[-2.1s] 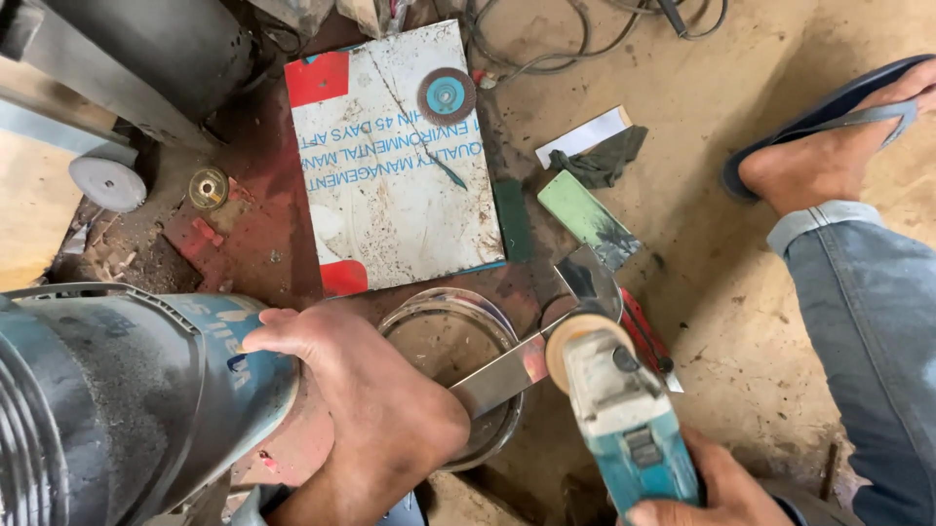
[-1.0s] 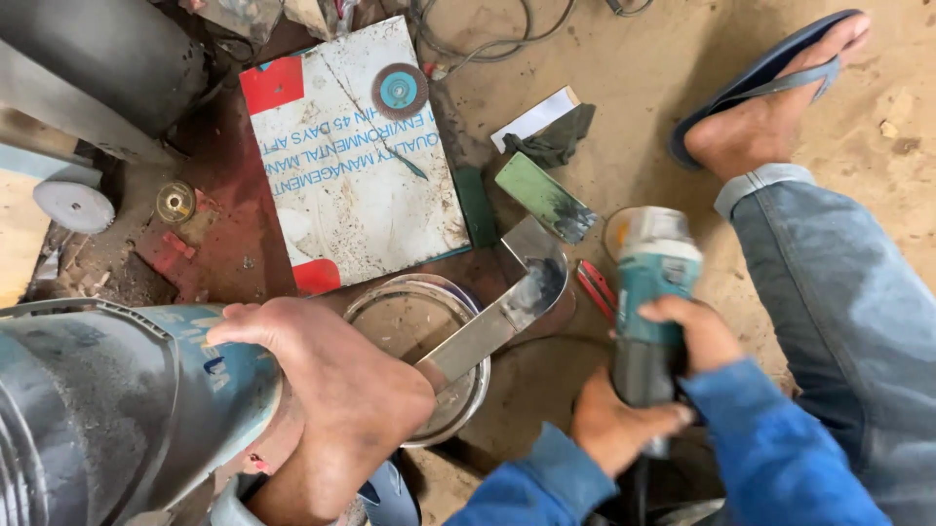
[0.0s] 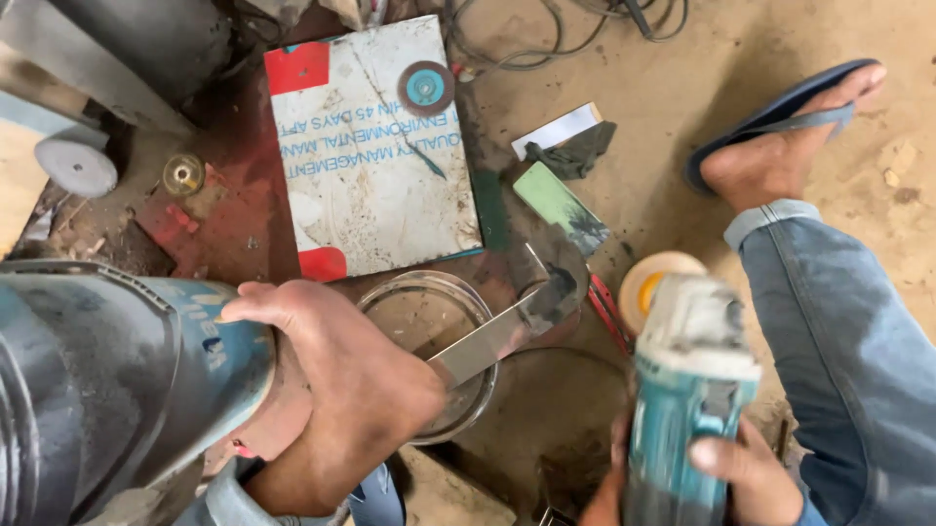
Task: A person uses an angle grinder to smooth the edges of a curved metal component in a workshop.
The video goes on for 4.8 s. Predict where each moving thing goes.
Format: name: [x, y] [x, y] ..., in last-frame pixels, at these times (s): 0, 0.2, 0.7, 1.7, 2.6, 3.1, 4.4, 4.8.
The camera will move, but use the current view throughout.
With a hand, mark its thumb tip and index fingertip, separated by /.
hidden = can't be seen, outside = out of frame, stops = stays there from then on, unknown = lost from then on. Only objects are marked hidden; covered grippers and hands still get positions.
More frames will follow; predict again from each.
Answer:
teal angle grinder with polishing disc: [687, 409] [628, 422] [612, 394] [626, 391] [625, 416] [623, 374] [622, 416] [621, 419]
left hand: [528, 369]/[539, 355] [277, 335]/[252, 293] [317, 332]/[259, 296] [289, 327]/[255, 293] [293, 339]/[261, 293] [322, 327]/[263, 298] [305, 324]/[260, 293] [300, 330]/[257, 291]
right hand: [693, 446]/[633, 398] [638, 455]/[596, 437] [633, 427]/[594, 416] [639, 420]/[608, 418] [634, 413]/[604, 410] [640, 405]/[608, 401] [645, 430]/[606, 421] [646, 437]/[610, 432]

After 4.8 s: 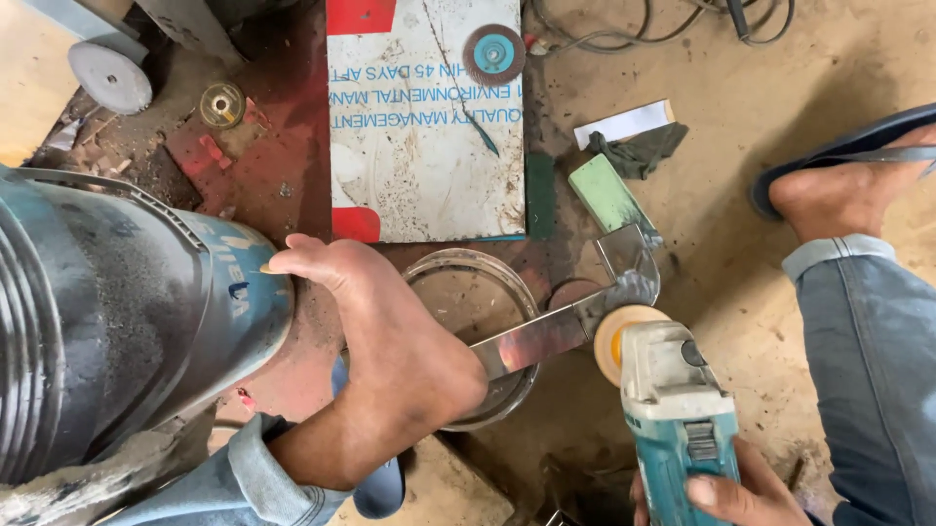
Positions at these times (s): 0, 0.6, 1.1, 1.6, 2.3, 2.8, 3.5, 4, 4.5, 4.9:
teal angle grinder with polishing disc: [682, 441] [689, 406] [635, 428] [637, 431] [654, 417] [610, 419] [588, 407] [612, 406] [612, 411] [623, 413]
left hand: [345, 293]/[304, 245] [314, 286]/[282, 270] [460, 351]/[353, 243] [447, 324]/[381, 248] [488, 362]/[379, 250] [442, 342]/[358, 256] [393, 274]/[340, 243] [405, 294]/[347, 251] [398, 290]/[341, 252] [412, 295]/[353, 251]
right hand: [692, 460]/[646, 446] [680, 431]/[639, 422] [650, 461]/[616, 428] [668, 437]/[633, 408] [664, 453]/[614, 400] [611, 447]/[581, 407] [585, 423]/[573, 407] [620, 410]/[603, 406] [631, 423]/[595, 406] [628, 442]/[598, 423]

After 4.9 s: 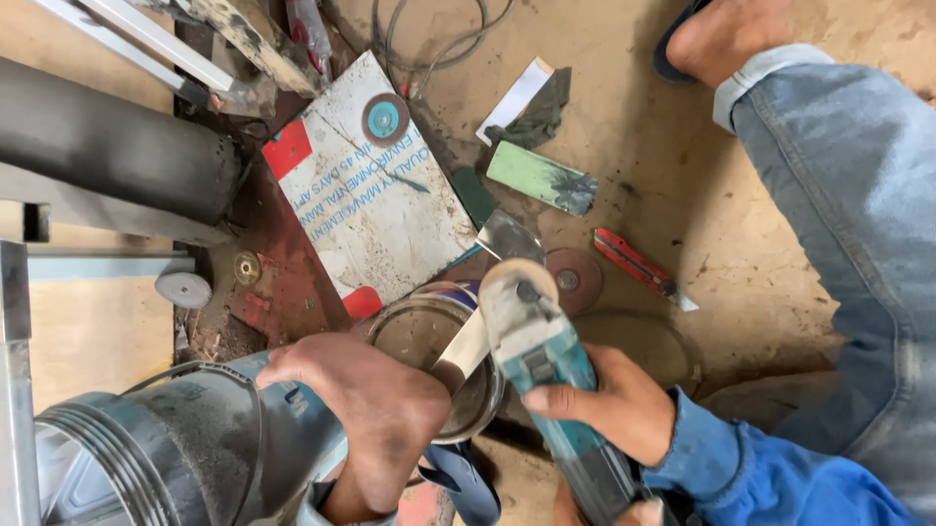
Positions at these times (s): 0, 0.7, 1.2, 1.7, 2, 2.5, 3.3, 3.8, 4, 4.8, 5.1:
teal angle grinder with polishing disc: [550, 383] [554, 387] [553, 371] [552, 411] [552, 367] [553, 391] [552, 418] [558, 381] [557, 405] [553, 395] [555, 386]
left hand: [342, 366]/[285, 358] [346, 363]/[290, 355] [354, 362]/[290, 355] [357, 372]/[289, 361] [364, 365]/[294, 352] [342, 370]/[290, 362] [354, 361]/[293, 355] [363, 361]/[294, 357] [396, 348]/[302, 333] [349, 364]/[290, 360] [379, 381]/[300, 356]
right hand: [526, 414]/[524, 401] [533, 404]/[529, 380] [535, 402]/[531, 381] [528, 389]/[518, 366] [534, 380]/[531, 367] [542, 403]/[524, 387] [544, 432]/[532, 417] [537, 427]/[538, 415] [541, 397]/[540, 384] [538, 407]/[526, 397] [540, 403]/[534, 394]

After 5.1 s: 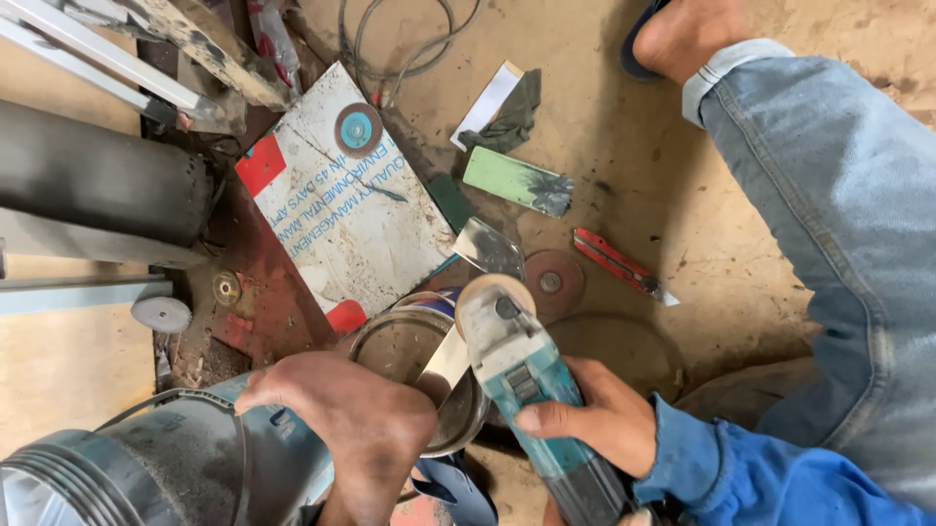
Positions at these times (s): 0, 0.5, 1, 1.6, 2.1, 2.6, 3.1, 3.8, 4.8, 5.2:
teal angle grinder with polishing disc: [538, 397] [532, 402] [544, 390] [562, 405] [579, 391] [543, 351] [548, 314] [539, 303] [524, 377] [534, 395]
left hand: [362, 402]/[279, 382] [345, 392]/[271, 381] [329, 384]/[265, 384] [343, 388]/[277, 380] [300, 380]/[266, 381] [288, 417]/[250, 398] [337, 408]/[266, 393] [329, 415]/[271, 398] [303, 451]/[263, 416] [291, 447]/[260, 402]
right hand: [521, 418]/[517, 407] [518, 417]/[515, 408] [517, 414]/[521, 404] [533, 416]/[540, 407] [558, 381]/[560, 368] [592, 337]/[603, 317] [585, 302]/[593, 271] [584, 308]/[587, 272] [563, 356]/[583, 332] [579, 379]/[588, 341]

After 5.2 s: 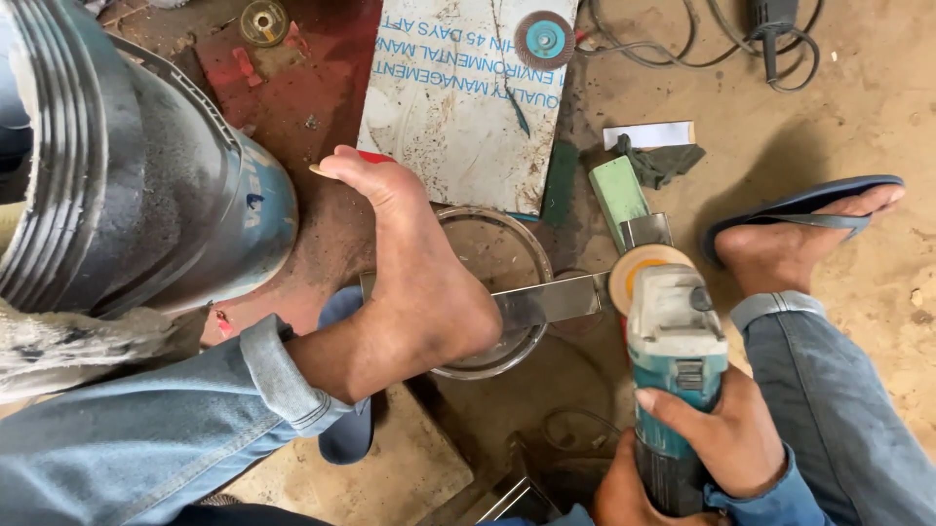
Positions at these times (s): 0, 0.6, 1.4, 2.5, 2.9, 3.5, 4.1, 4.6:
teal angle grinder with polishing disc: [674, 380] [682, 370] [679, 357] [690, 359] [701, 402] [686, 391] [686, 398] [691, 382]
left hand: [361, 240]/[360, 168] [384, 229]/[368, 163] [374, 233]/[363, 172] [368, 244]/[359, 172] [337, 260]/[356, 176] [343, 257]/[352, 182] [344, 253]/[358, 171] [358, 235]/[355, 168]
right hand: [649, 389]/[664, 367] [650, 373]/[662, 357] [644, 369]/[665, 343] [669, 360]/[679, 363] [701, 399]/[665, 378] [694, 405]/[651, 390] [700, 431]/[653, 403] [707, 413]/[660, 392]

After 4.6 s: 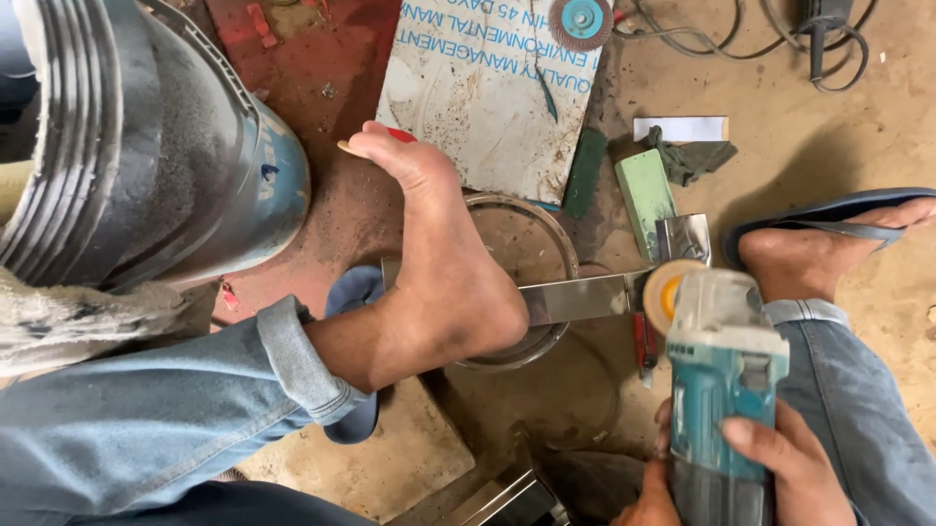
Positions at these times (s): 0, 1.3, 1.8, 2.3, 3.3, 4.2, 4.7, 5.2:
teal angle grinder with polishing disc: [722, 394] [713, 416] [730, 406] [712, 430] [710, 419] [731, 399] [734, 383] [740, 399]
left hand: [378, 217]/[378, 144] [415, 217]/[380, 147] [340, 251]/[382, 152] [363, 224]/[377, 149] [365, 225]/[382, 144] [375, 210]/[368, 153] [386, 216]/[383, 148] [383, 220]/[386, 146]
right hand: [728, 423]/[676, 396] [726, 447]/[669, 410] [730, 435]/[683, 411] [717, 475]/[666, 442] [716, 446]/[671, 417] [743, 416]/[700, 389] [745, 405]/[701, 382] [747, 416]/[701, 388]

